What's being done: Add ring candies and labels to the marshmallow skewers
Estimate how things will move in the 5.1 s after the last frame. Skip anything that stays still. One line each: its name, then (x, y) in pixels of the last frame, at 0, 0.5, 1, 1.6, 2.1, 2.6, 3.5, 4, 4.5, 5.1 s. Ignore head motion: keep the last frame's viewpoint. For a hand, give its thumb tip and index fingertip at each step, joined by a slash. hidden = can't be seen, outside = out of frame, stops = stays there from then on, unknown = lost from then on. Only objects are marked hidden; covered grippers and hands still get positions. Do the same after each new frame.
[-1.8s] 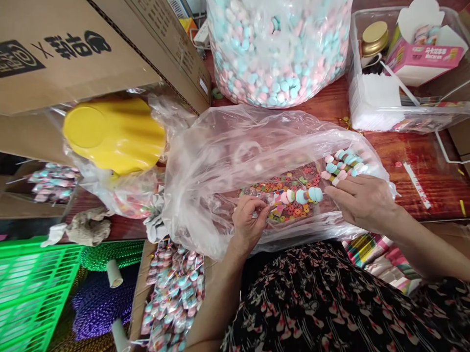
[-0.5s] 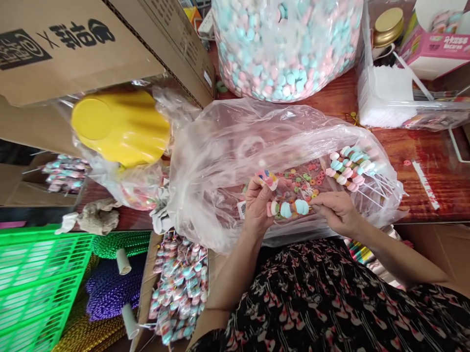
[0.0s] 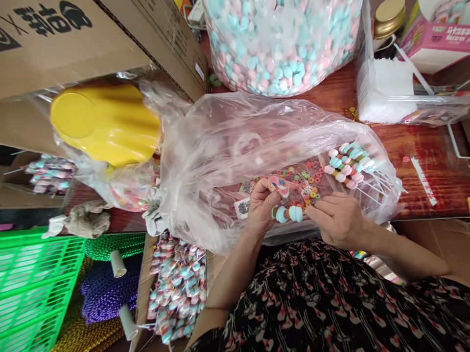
pink-tipped marshmallow skewer: (289, 213) (315, 196) (309, 188) (280, 174) (312, 150) (306, 182) (306, 203) (305, 206) (301, 208) (301, 211)
clear printed candy sleeve: (278, 186) (275, 195) (276, 198) (278, 192) (281, 198) (275, 200) (281, 206) (282, 205) (289, 211) (290, 218)
left hand: (280, 193)/(278, 191) (263, 191)/(255, 194) (276, 200)/(266, 203) (283, 202)/(284, 202) (279, 207)/(273, 209) (274, 201)/(265, 205) (282, 213)/(272, 216) (283, 210)/(280, 213) (296, 222)/(299, 206) (292, 227)/(300, 222)
right hand: (317, 212)/(312, 217) (341, 199)/(333, 198) (344, 194)/(334, 191) (289, 194)/(290, 194) (305, 187)/(303, 179) (337, 186)/(326, 184) (340, 195)/(329, 194) (335, 201)/(329, 201) (327, 196)/(323, 201) (321, 195)/(324, 199)

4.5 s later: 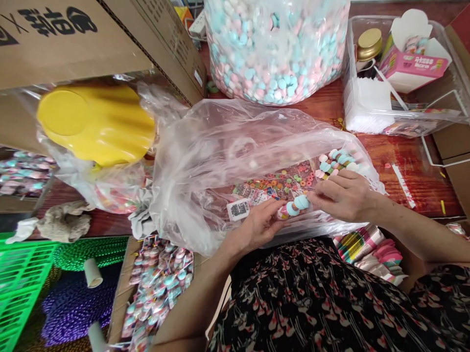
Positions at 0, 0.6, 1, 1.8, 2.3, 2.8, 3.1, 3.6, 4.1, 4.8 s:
pink-tipped marshmallow skewer: (292, 208) (292, 212) (293, 209) (292, 211) (290, 214) (288, 215) (286, 218) (283, 211) (279, 209) (278, 215)
clear printed candy sleeve: (281, 212) (282, 219) (282, 212) (282, 218) (279, 218) (277, 221) (276, 224) (275, 214) (271, 211) (273, 217)
left hand: (288, 223)/(291, 207) (283, 227)/(291, 223) (288, 219)/(290, 212) (294, 227)/(292, 217) (297, 229)/(296, 218) (294, 242)/(293, 222) (294, 246)/(289, 232) (289, 226)/(284, 216) (288, 220)/(280, 214) (290, 232)/(287, 219)
right hand: (316, 196)/(312, 201) (310, 195)/(314, 199) (310, 200)/(316, 205) (319, 200)/(319, 205) (310, 211)/(313, 214) (308, 208)/(309, 207) (308, 209)/(304, 209) (306, 205)/(306, 208) (296, 206)/(297, 208) (291, 212)/(294, 212)

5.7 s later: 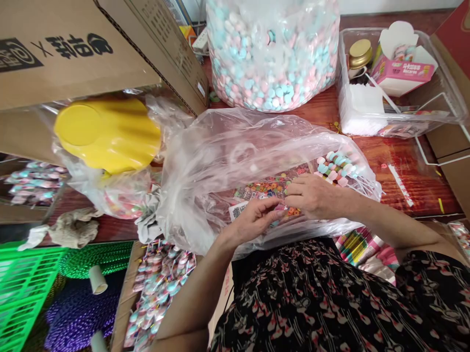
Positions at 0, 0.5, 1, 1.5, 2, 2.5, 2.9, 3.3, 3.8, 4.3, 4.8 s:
pink-tipped marshmallow skewer: (279, 208) (271, 201) (283, 199) (304, 205) (321, 142) (306, 147) (273, 199) (269, 224) (267, 220) (266, 217) (275, 208)
clear printed candy sleeve: (277, 209) (271, 202) (283, 201) (303, 207) (320, 144) (306, 149) (273, 201) (268, 226) (267, 223) (265, 220) (274, 210)
gold twist tie: hidden hidden hidden hidden hidden hidden (313, 183) (291, 190) (298, 187) (303, 185) (304, 186)
left hand: (285, 215)/(289, 204) (275, 197)/(274, 195) unknown
right hand: (292, 200)/(290, 203) (285, 198)/(281, 198) (286, 197)/(284, 202) (325, 178)/(324, 181) (337, 150)/(331, 145) unknown

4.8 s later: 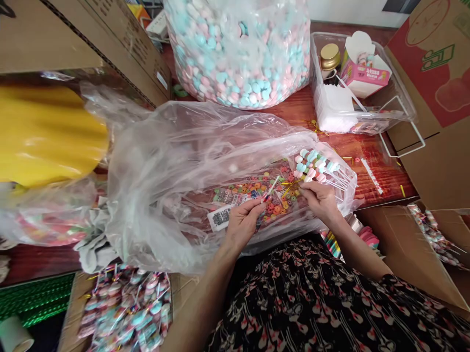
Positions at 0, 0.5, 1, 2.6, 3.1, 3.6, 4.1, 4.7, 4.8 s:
pink-tipped marshmallow skewer: (260, 208) (264, 205) (273, 203) (203, 219) (189, 346) hidden hidden hidden hidden
clear printed candy sleeve: (259, 211) (264, 208) (272, 205) (201, 215) (188, 351) hidden hidden hidden hidden
white-tipped marshmallow skewer: hidden hidden hidden hidden hidden hidden hidden (296, 177) (289, 184)
clear printed candy sleeve: hidden hidden hidden hidden hidden (232, 213) (250, 203) stops
gold twist tie: (289, 183) (270, 201) (276, 199) hidden hidden hidden hidden hidden hidden
left hand: (266, 204)/(265, 202) (270, 204)/(272, 203) (274, 202)/(277, 209) (224, 257)/(231, 237) (194, 305)/(198, 286) unknown
right hand: (300, 190)/(295, 191) (275, 201)/(261, 197) (277, 203)/(278, 205) (222, 249)/(226, 246) (202, 304)/(209, 302) (333, 182)/(329, 178) (332, 169)/(334, 172) (320, 193)/(317, 191) (315, 196)/(311, 195)

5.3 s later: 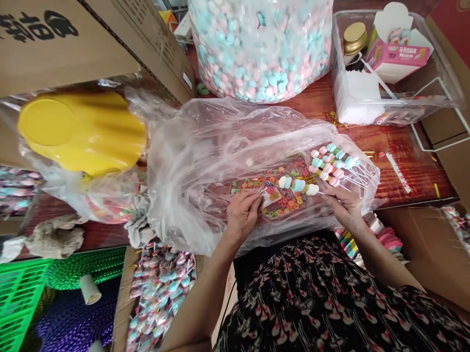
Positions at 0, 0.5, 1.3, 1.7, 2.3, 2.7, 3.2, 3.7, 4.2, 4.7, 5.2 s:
white-tipped marshmallow skewer: (298, 185) (292, 189) (290, 192) (289, 194) (276, 196) (279, 203) (279, 203) (276, 207) (275, 209) (267, 205) (271, 203)
left hand: (260, 200)/(265, 197) (261, 197)/(259, 201) (261, 200)/(258, 203) (261, 202)/(259, 202) (266, 204)/(262, 191) (283, 214)/(284, 195) (285, 213)/(279, 200) (285, 217)/(280, 206) (277, 210)/(282, 211) (262, 198)/(265, 203) (261, 209)/(262, 189)
right hand: (325, 197)/(321, 197) (318, 198)/(314, 198) (318, 196)/(313, 195) (319, 199)/(311, 198) (304, 196)/(296, 195) (302, 197)/(295, 200) (295, 206)/(296, 208) (289, 207)/(292, 210) (283, 214)/(288, 216) (281, 209)/(273, 211) (279, 190)/(282, 195)

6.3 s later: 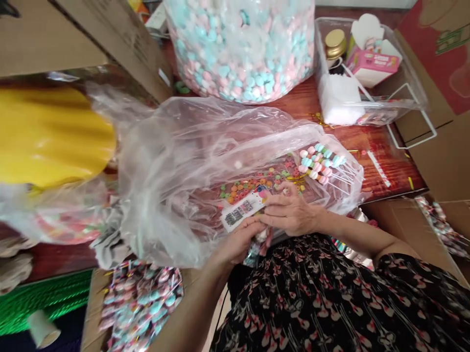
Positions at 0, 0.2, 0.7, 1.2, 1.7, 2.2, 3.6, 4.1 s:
white-tipped marshmallow skewer: (260, 241) (270, 228) (242, 216) (233, 221) (259, 206) (254, 192) (260, 193) (263, 194)
clear printed candy sleeve: (259, 243) (269, 230) (242, 217) (233, 224) (259, 209) (255, 194) (261, 195) (264, 196)
gold twist tie: hidden hidden hidden hidden (260, 184) (253, 180) (261, 185) (279, 179)
left hand: (269, 222)/(270, 236) (275, 227)/(279, 230) (244, 213)/(246, 218) (238, 208)/(241, 214) (261, 189)/(263, 194) (253, 182)/(259, 184) (260, 188)/(264, 195) (260, 190)/(262, 196)
right hand: (271, 221)/(264, 223) (277, 217)/(279, 218) (258, 185)/(255, 190) (259, 175)/(257, 179) (271, 183)/(263, 187) (264, 181)/(255, 182) (267, 187)/(257, 190) (275, 184)/(273, 187)

